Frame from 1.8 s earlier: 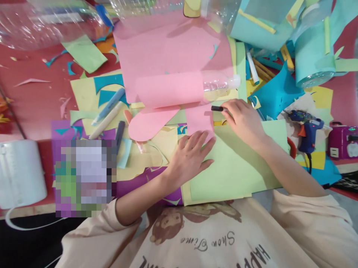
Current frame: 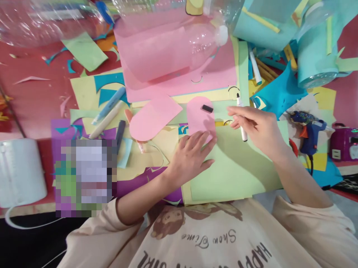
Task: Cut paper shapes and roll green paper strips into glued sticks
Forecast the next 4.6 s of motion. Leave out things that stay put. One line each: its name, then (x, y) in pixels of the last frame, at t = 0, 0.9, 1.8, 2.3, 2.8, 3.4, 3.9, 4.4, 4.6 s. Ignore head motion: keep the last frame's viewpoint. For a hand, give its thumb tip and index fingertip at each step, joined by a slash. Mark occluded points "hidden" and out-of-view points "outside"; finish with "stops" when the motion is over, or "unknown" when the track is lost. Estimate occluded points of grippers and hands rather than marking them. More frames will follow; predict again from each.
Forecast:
white marker pen: (241, 118) (245, 123) (249, 121) (240, 130) (227, 131) (252, 129) (241, 124) (237, 129) (233, 132)
black marker cap: (208, 109) (208, 109) (208, 109) (208, 109) (208, 111) (204, 133) (200, 129) (200, 134) (200, 134)
left hand: (211, 158)/(214, 140) (211, 157)/(214, 140) (210, 156)/(214, 140) (211, 156)/(214, 141) (211, 156)/(212, 141) (209, 132)/(211, 131) (204, 131)/(202, 127) (206, 138)/(204, 131) (207, 138)/(206, 132)
right hand: (237, 118)/(225, 106) (223, 120)/(226, 124) (228, 117)/(228, 121) (223, 123)/(215, 110) (214, 128)/(205, 119) (230, 124)/(217, 119) (247, 103)/(226, 124) (227, 119)/(220, 130) (217, 130)/(218, 132)

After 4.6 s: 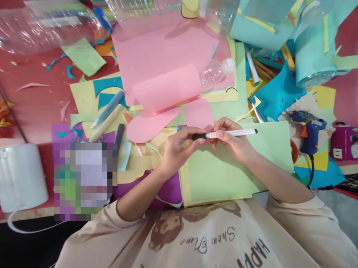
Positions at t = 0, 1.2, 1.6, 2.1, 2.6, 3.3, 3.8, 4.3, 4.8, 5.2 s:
white marker pen: (231, 133) (217, 132) (216, 132) (220, 107) (204, 85) stops
black marker cap: (199, 136) (189, 137) (189, 137) (193, 112) (182, 77) stops
plastic bottle wrapped in pink paper: (182, 84) (182, 84) (182, 84) (182, 84) (172, 35) (173, 56) stops
large light green paper sheet: (238, 162) (238, 162) (238, 162) (238, 162) (238, 162) (238, 166) (243, 161) (241, 159) (232, 168) (221, 163)
short rounded pink paper cutout: (199, 118) (199, 118) (199, 118) (199, 118) (199, 118) (205, 120) (198, 119) (193, 109) stops
left hand: (205, 140)/(204, 133) (200, 137)/(201, 137) (199, 136)/(200, 137) (183, 139)/(182, 120) (188, 139)/(195, 127) (203, 141)/(210, 132) (205, 153)/(210, 147) (215, 160)/(222, 133) (203, 139)/(212, 129) (202, 137)/(200, 123)
right hand: (215, 132)/(216, 134) (218, 130)/(212, 132) (217, 131)/(218, 136) (221, 99)/(223, 105) (228, 90)/(231, 68) (234, 132)/(233, 136) (260, 130)/(260, 134) (248, 106)/(247, 108) (202, 114)/(204, 118) (204, 123)/(200, 110)

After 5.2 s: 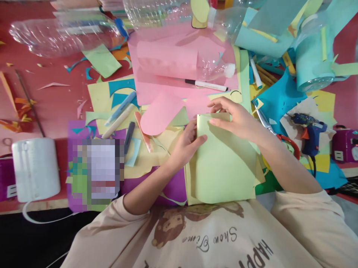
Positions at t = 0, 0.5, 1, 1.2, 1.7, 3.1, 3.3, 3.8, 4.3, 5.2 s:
large light green paper sheet: (225, 161) (222, 163) (221, 161) (221, 160) (222, 160) (222, 166) (221, 165) (221, 163) (224, 161) (233, 164)
left hand: (208, 135)/(206, 122) (202, 128)/(207, 125) (194, 124)/(198, 129) (193, 124)/(195, 132) (194, 124)/(191, 134) (192, 126)/(195, 119) (195, 125)/(194, 113) (197, 126)/(194, 111) (198, 128)/(195, 110) (204, 140)/(201, 113)
right hand: (211, 122)/(207, 110) (218, 130)/(213, 124) (220, 128)/(216, 125) (220, 127)/(216, 124) (221, 127)/(215, 124) (219, 132)/(214, 133) (218, 128)/(217, 131) (221, 126)/(222, 130) (225, 123)/(226, 127) (226, 119)/(217, 121)

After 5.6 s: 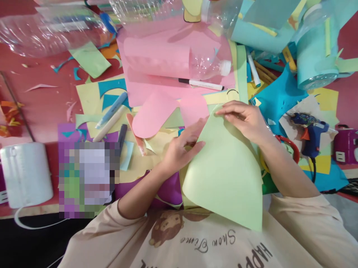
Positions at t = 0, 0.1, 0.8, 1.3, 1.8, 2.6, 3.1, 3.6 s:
large light green paper sheet: (227, 168) (226, 167) (223, 148) (226, 120) (219, 115) (206, 102) (213, 105) (202, 109)
left hand: (202, 144)/(206, 126) (200, 142)/(207, 139) (172, 130)/(180, 149) (155, 120)/(155, 146) (172, 126)/(182, 140) (195, 132)/(175, 99) (179, 129)/(189, 106) (166, 129)/(175, 112)
right hand: (227, 114)/(216, 114) (227, 113)/(217, 113) (242, 98)/(236, 94) (271, 88)/(267, 78) unknown

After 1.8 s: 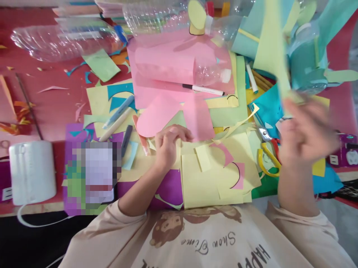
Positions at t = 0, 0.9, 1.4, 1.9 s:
large light green paper sheet: (220, 118) (208, 106) (215, 109) (205, 112)
left hand: (177, 127)/(185, 140) (198, 133)/(180, 103) (184, 129)/(192, 109) (171, 130)/(180, 114)

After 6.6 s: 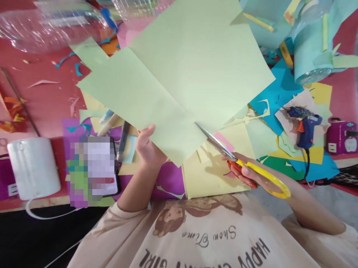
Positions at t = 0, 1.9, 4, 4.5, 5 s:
large light green paper sheet: (182, 78) (177, 89) (203, 107) (208, 112) (209, 111)
red and yellow handled scissors: (235, 158) (230, 158) (242, 162) (239, 160) (236, 158)
left hand: (155, 125)/(161, 120) (162, 130)/(161, 114) (179, 134)/(182, 126) (189, 136)/(184, 126) (191, 137)/(186, 128)
right hand: (238, 167)/(222, 162) (234, 173)/(220, 162) (251, 178)/(234, 170) unknown

